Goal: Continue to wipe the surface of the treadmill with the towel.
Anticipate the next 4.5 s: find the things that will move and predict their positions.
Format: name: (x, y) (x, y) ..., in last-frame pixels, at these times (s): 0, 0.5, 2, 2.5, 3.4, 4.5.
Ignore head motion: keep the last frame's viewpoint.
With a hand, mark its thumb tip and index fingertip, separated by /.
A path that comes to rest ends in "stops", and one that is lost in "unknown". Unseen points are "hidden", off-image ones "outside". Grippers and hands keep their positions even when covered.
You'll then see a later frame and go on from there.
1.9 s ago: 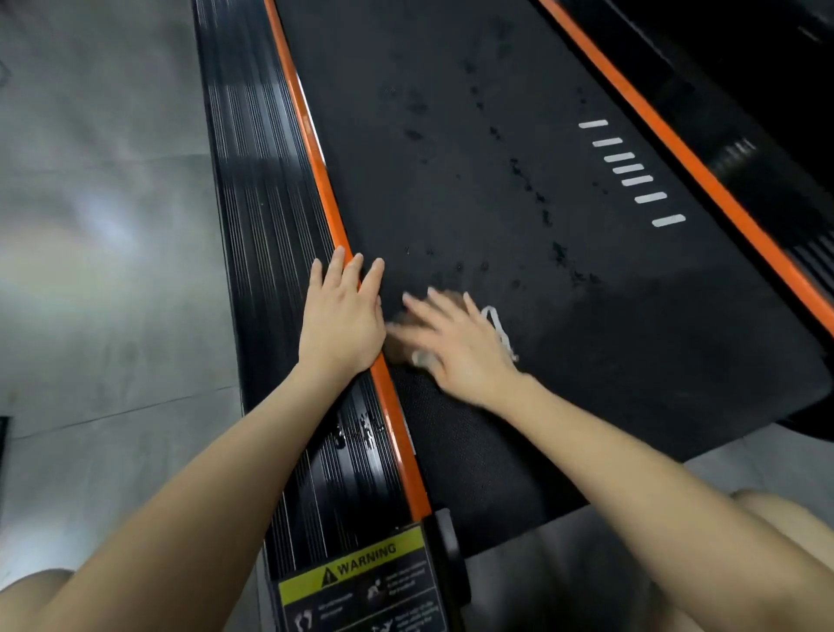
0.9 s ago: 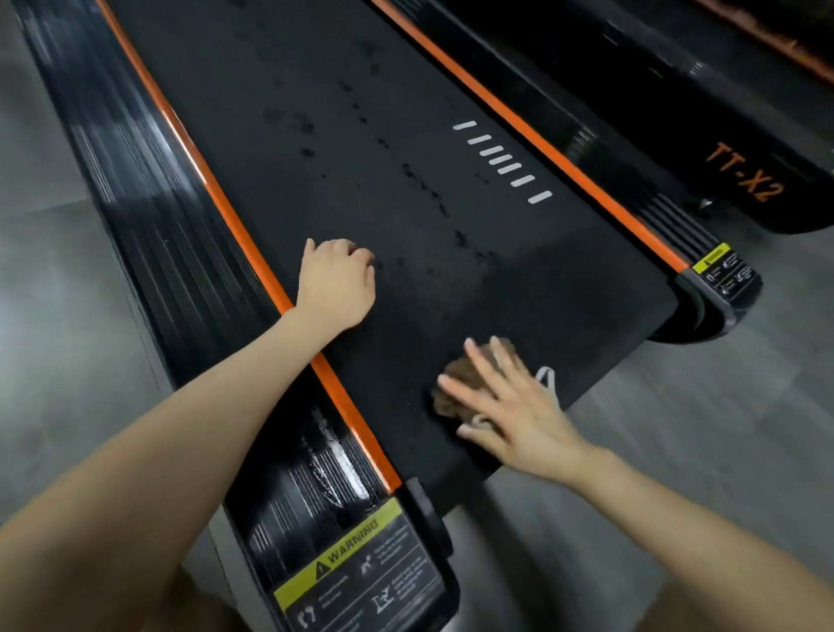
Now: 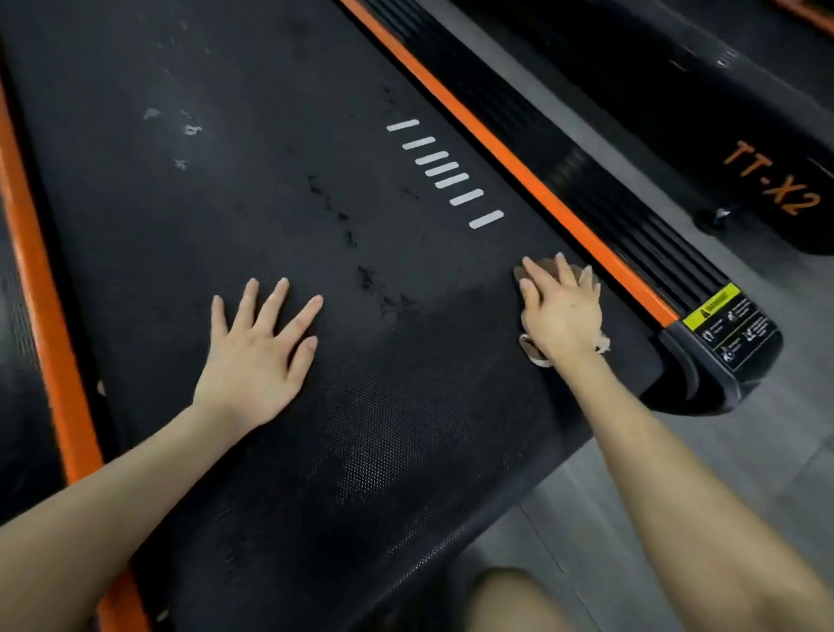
brown towel with white trim: (558, 302) (542, 272) (361, 421) (383, 392) (303, 403) (412, 305)
left hand: (311, 337)/(312, 300) (310, 341)/(313, 303) (268, 281)/(295, 255) (272, 281)/(297, 254) (274, 243)/(310, 218) (276, 235)/(308, 216)
right hand: (527, 276)/(526, 258) (517, 255)/(514, 237) (338, 390)/(348, 364) (328, 403)/(351, 361) (274, 406)/(297, 369) (387, 292)/(408, 274)

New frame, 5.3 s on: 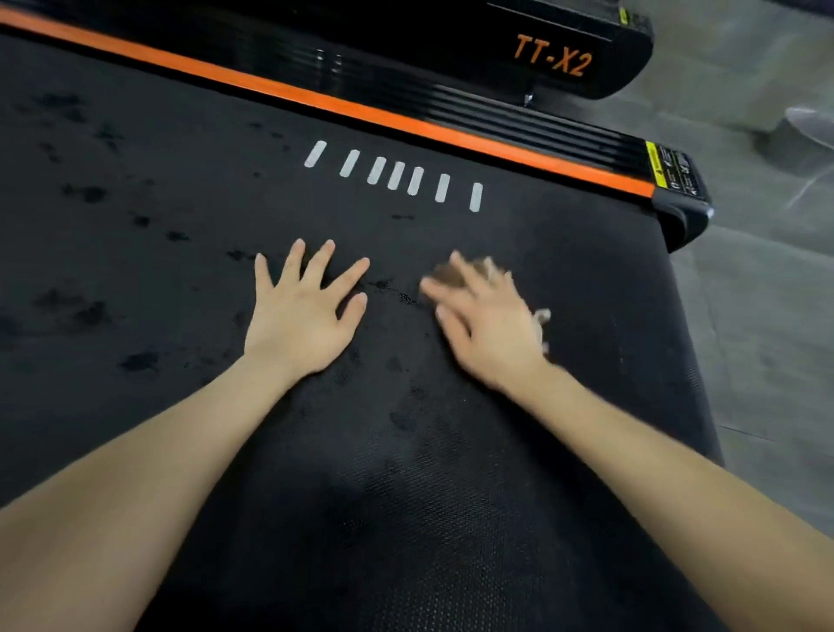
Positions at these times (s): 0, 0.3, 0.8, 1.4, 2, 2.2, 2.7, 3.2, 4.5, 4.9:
brown towel with white trim: (480, 293) (522, 225) (550, 189) (618, 205) (490, 300) (487, 240) (484, 260) (440, 519) (282, 432) (369, 207)
left hand: (359, 290)/(363, 252) (363, 294)/(360, 263) (362, 293)/(359, 261) (362, 294)/(358, 264) (361, 292)/(360, 253) (361, 292)/(361, 254) (350, 286)/(355, 244) (307, 322)/(299, 266) (187, 356)/(197, 307) (177, 312)/(173, 260)
right hand: (445, 298)/(430, 278) (495, 222)/(491, 204) (530, 191)/(536, 177) (597, 213)/(605, 212) (459, 327)/(451, 298) (451, 236)/(451, 217) (449, 260)/(443, 242) (420, 574)/(385, 526) (262, 463)/(241, 433) (340, 213)/(339, 199)

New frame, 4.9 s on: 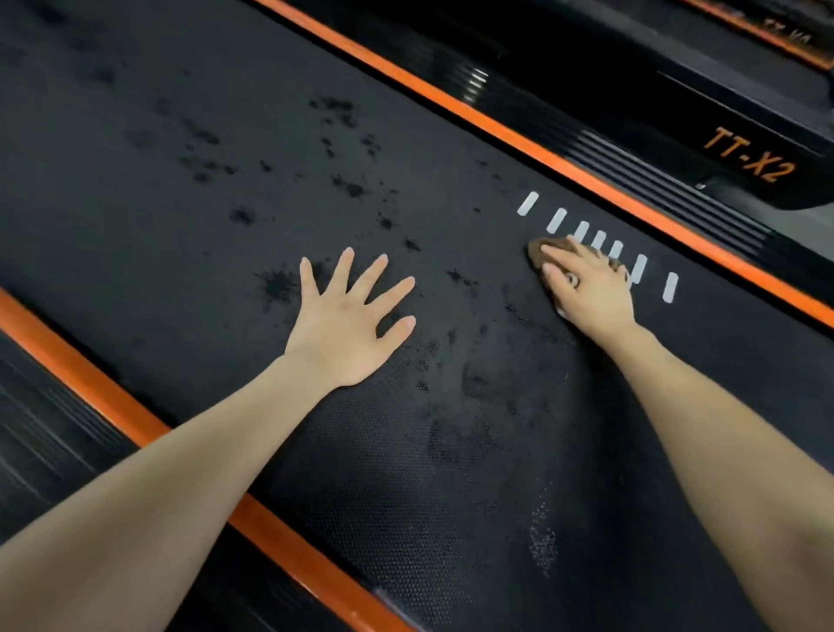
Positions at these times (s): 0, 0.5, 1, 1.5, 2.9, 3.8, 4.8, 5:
brown towel with white trim: (571, 268) (521, 356) (566, 301) (522, 335) (493, 277) (541, 258) (385, 311) (367, 394)
left hand: (413, 317)/(411, 269) (414, 320)/(412, 270) (416, 321)/(412, 271) (408, 321)/(403, 275) (367, 291)/(368, 250) (368, 288)/(367, 249) (321, 270)/(352, 255) (288, 243)/(325, 229)
right hand: (544, 266)/(540, 251) (496, 388)/(482, 353) (534, 307)/(528, 287) (489, 342)/(477, 320) (454, 294)/(449, 270) (513, 265)/(504, 251) (345, 315)/(353, 293) (342, 412)/(337, 376)

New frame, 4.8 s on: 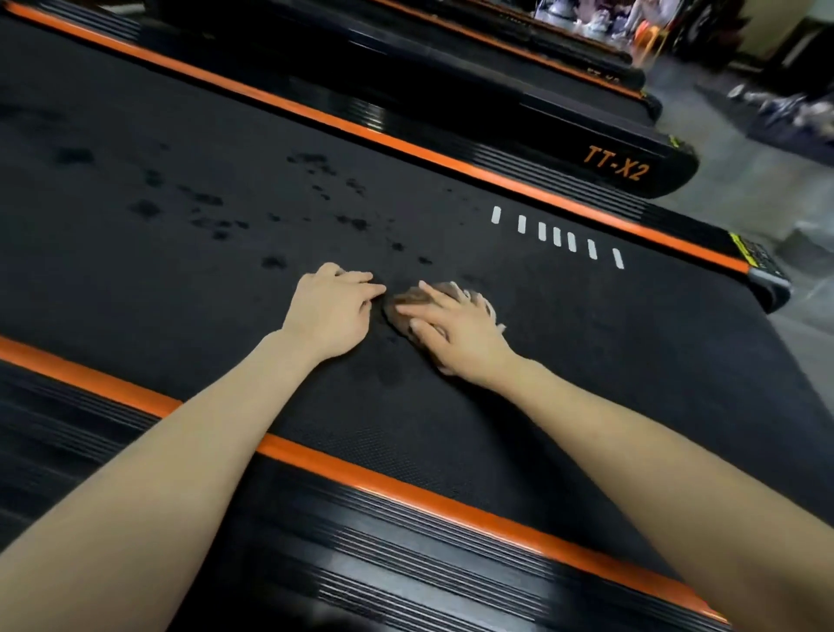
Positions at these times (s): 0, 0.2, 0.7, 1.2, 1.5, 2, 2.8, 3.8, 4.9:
brown towel with white trim: (437, 313) (456, 378) (426, 271) (455, 245) (459, 306) (467, 313) (533, 431) (514, 457) (477, 447)
left hand: (367, 292)/(385, 276) (335, 273)/(359, 257) (331, 287)/(340, 270) (347, 279)/(357, 263) (346, 269)/(356, 261) (345, 275)/(357, 257) (346, 286)/(351, 260) (364, 291)/(366, 262) (383, 285)/(382, 265)
right hand: (412, 320)/(395, 308) (444, 397)/(418, 374) (394, 267)/(384, 262) (427, 245)/(418, 241) (434, 312)/(418, 303) (445, 320)/(438, 286) (517, 433)/(482, 390) (521, 500)/(492, 464) (437, 463)/(419, 448)

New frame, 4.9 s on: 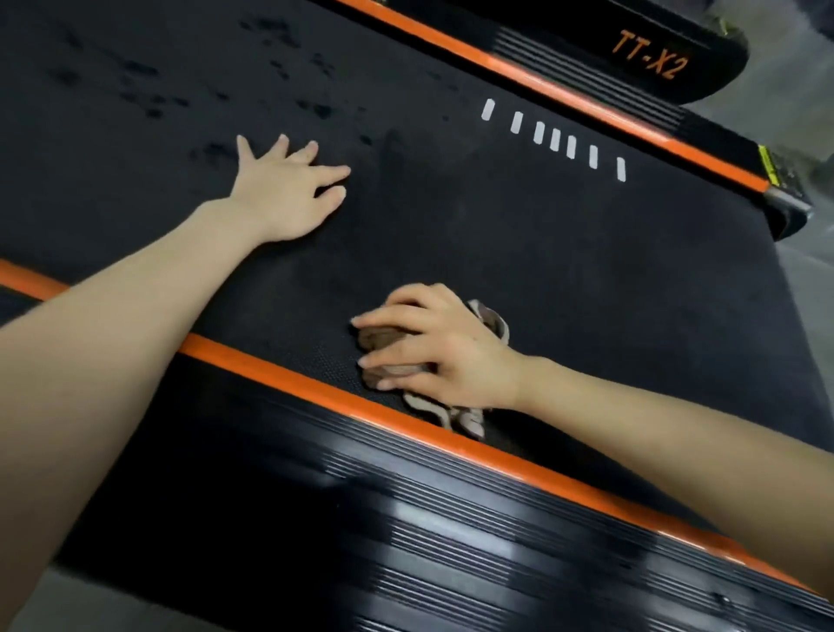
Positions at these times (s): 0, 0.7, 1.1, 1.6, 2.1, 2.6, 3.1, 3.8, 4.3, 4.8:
brown towel with white trim: (424, 361) (541, 191) (471, 166) (479, 164) (520, 116) (538, 118) (607, 164) (466, 118) (385, 185) (374, 132)
left hand: (342, 187)/(345, 164) (387, 174)/(380, 141) (384, 174)/(362, 148) (384, 144)/(353, 132) (383, 144)/(353, 128) (384, 147)/(352, 131) (383, 148)/(351, 130) (306, 106)/(298, 89) (290, 106)/(283, 97) (287, 105)/(285, 85)
right hand: (380, 374)/(365, 359) (507, 189)/(503, 174) (449, 174)/(436, 166) (451, 173)/(435, 167) (500, 120)/(490, 101) (517, 117)/(509, 108) (583, 152)/(574, 144) (444, 119)/(430, 108) (368, 214)/(337, 179) (351, 145)/(336, 126)

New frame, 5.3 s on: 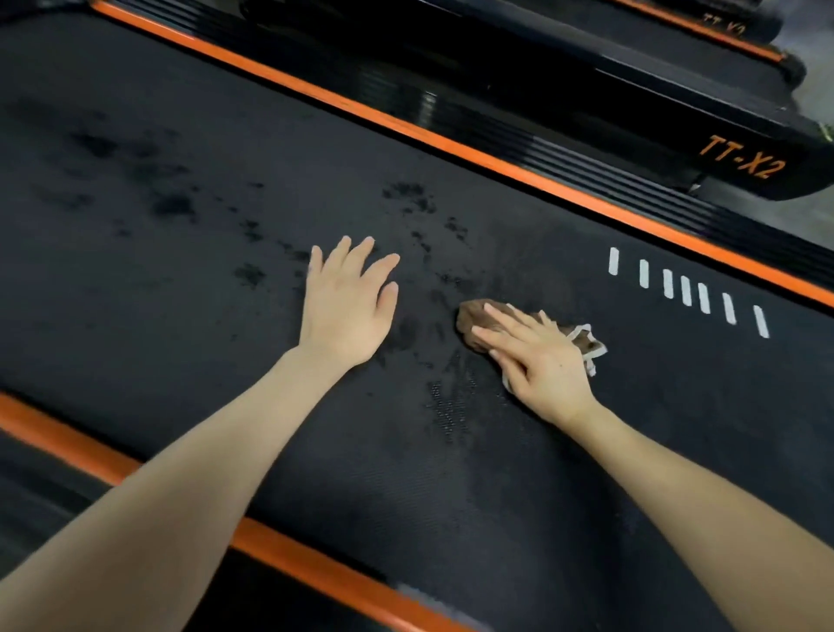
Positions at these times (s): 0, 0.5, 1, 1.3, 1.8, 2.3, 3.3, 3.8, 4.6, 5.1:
brown towel with white trim: (521, 339) (525, 336) (519, 303) (475, 439) (464, 410) (460, 418) (429, 356) (485, 480) (410, 453) (467, 512)
left hand: (390, 281)/(388, 251) (372, 322)/(366, 283) (367, 323)/(360, 292) (366, 323)/(362, 288) (365, 323)/(360, 290) (365, 324)/(360, 293) (363, 324)/(359, 293) (364, 323)/(363, 283) (352, 323)/(362, 282) (356, 321)/(365, 284)
right hand: (494, 347)/(476, 331) (498, 341)/(483, 324) (486, 295)/(478, 280) (455, 468)/(415, 444) (430, 421)/(406, 403) (500, 418)/(523, 410) (396, 378)/(393, 351) (469, 524)/(444, 492) (391, 494)/(373, 463) (451, 548)/(414, 520)

